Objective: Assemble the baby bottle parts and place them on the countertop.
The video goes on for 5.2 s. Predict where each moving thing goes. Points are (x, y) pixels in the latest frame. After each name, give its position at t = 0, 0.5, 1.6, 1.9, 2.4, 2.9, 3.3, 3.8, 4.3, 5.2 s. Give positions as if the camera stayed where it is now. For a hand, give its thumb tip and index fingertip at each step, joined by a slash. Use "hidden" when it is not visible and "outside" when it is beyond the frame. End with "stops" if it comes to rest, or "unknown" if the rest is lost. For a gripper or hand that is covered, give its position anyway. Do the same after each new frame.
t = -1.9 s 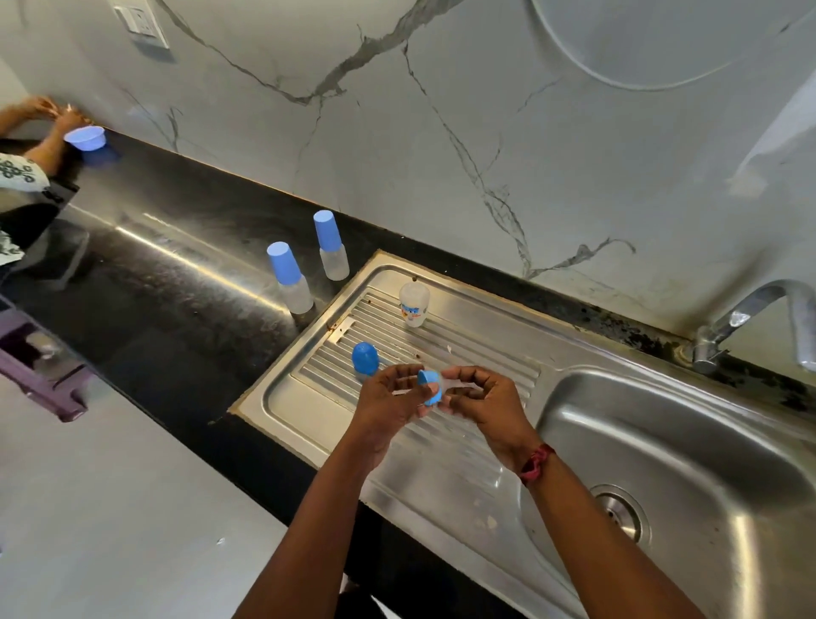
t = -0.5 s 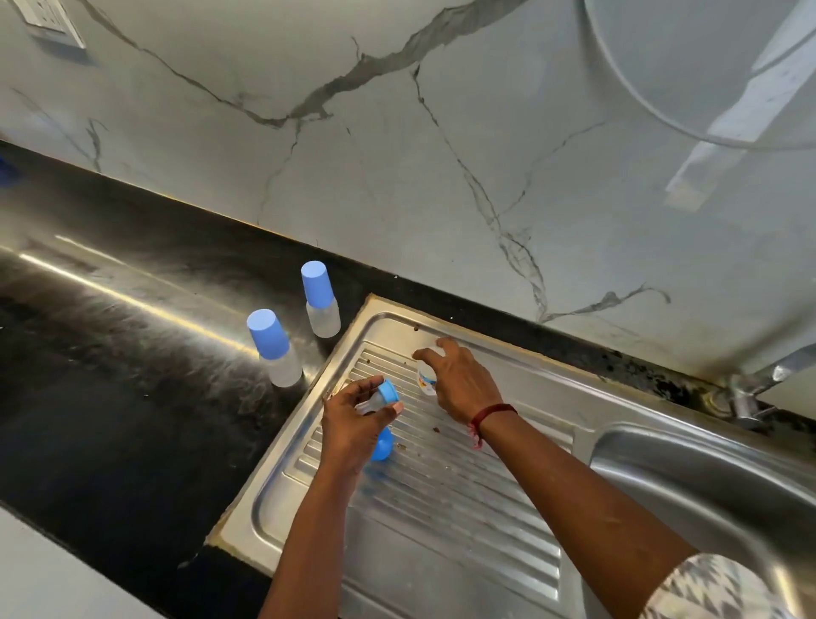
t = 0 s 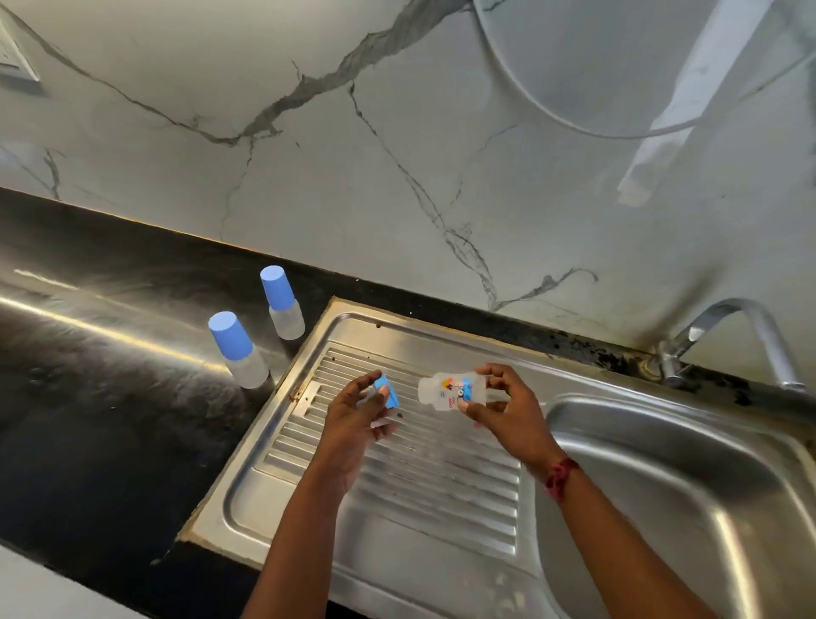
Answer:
clear printed baby bottle body: (453, 392) (524, 439) (490, 439) (471, 434) (478, 441) (471, 429) (461, 426) (445, 440) (435, 434) (429, 441)
blue screw ring with clear nipple: (385, 393) (454, 433) (448, 431) (432, 424) (440, 423) (441, 394) (452, 382) (476, 409) (473, 416) (468, 425)
left hand: (387, 392)/(387, 377) (451, 421)/(457, 425) (451, 417)/(452, 418) (436, 416)/(442, 410) (437, 444)/(443, 410) (444, 406)/(437, 385) (471, 422)/(471, 414) (453, 446)/(457, 418) (441, 438)/(444, 416) (439, 451)/(439, 425)
right hand: (463, 407)/(476, 374) (529, 475)/(543, 420) (500, 472)/(507, 421) (484, 459)/(494, 421) (505, 419)/(482, 450) (500, 416)/(461, 456) (486, 426)/(459, 447) (479, 436)/(481, 374) (474, 442)/(480, 372) (469, 447)/(459, 410)

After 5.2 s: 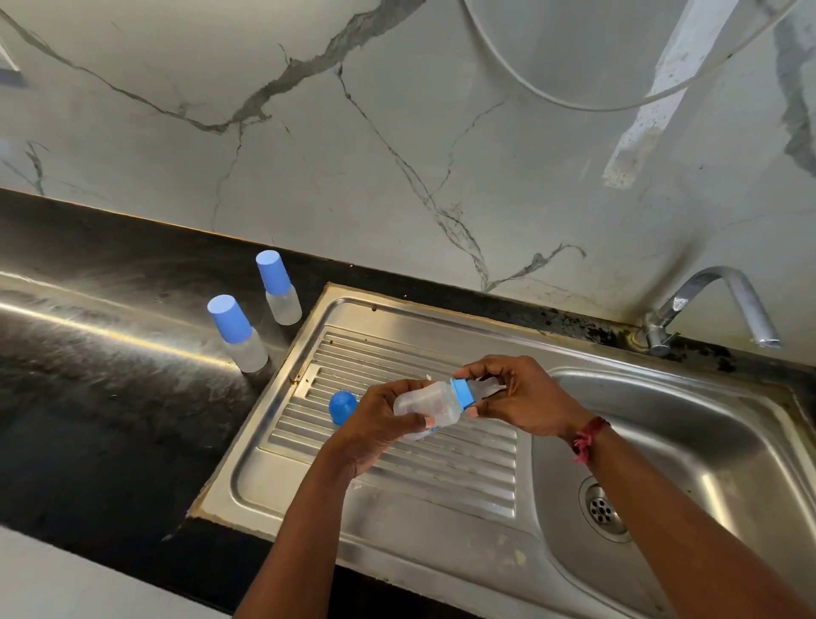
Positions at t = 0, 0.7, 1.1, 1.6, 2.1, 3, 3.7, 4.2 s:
clear printed baby bottle body: (427, 407) (291, 443) (286, 437) (358, 402) (403, 392) (402, 388) (402, 389) (403, 382)
blue screw ring with clear nipple: (464, 392) (306, 408) (298, 402) (384, 378) (436, 378) (428, 376) (427, 377) (426, 363)
blue dome bottle cap: (343, 407) (343, 407) (340, 410) (437, 371) (467, 364) (442, 366) (438, 369) (439, 354)
left hand: (437, 418)/(437, 394) (308, 451)/(307, 427) (306, 441)/(297, 426) (374, 412)/(374, 390) (418, 409)/(412, 377) (417, 394)/(405, 373) (416, 395)/(407, 372) (418, 382)/(408, 365)
right hand: (466, 412)/(455, 378) (360, 405)/(356, 371) (340, 422)/(328, 391) (447, 368)/(443, 356) (488, 357)/(468, 350) (456, 358)/(447, 346) (450, 363)/(443, 349) (450, 348)/(445, 336)

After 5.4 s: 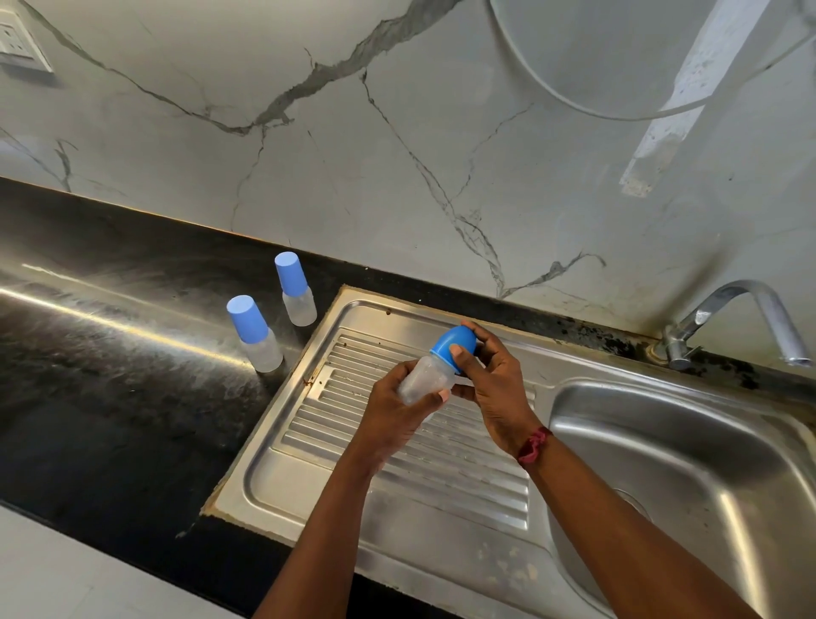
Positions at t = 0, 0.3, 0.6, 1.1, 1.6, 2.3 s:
clear printed baby bottle body: (425, 382) (401, 392) (372, 426) (296, 426) (217, 427) (208, 428)
blue screw ring with clear nipple: (444, 360) (424, 370) (386, 405) (298, 411) (215, 413) (204, 414)
blue dome bottle cap: (455, 346) (436, 356) (396, 389) (300, 396) (215, 397) (200, 401)
left hand: (447, 387)/(430, 366) (427, 403)/(407, 371) (397, 446)/(370, 403) (245, 448)/(225, 406) (169, 438)/(145, 412) (158, 437)/(137, 419)
right hand: (454, 351)/(460, 325) (427, 387)/(441, 352) (368, 426)/(376, 400) (275, 447)/(292, 403) (206, 440)/(215, 397) (210, 449)/(218, 388)

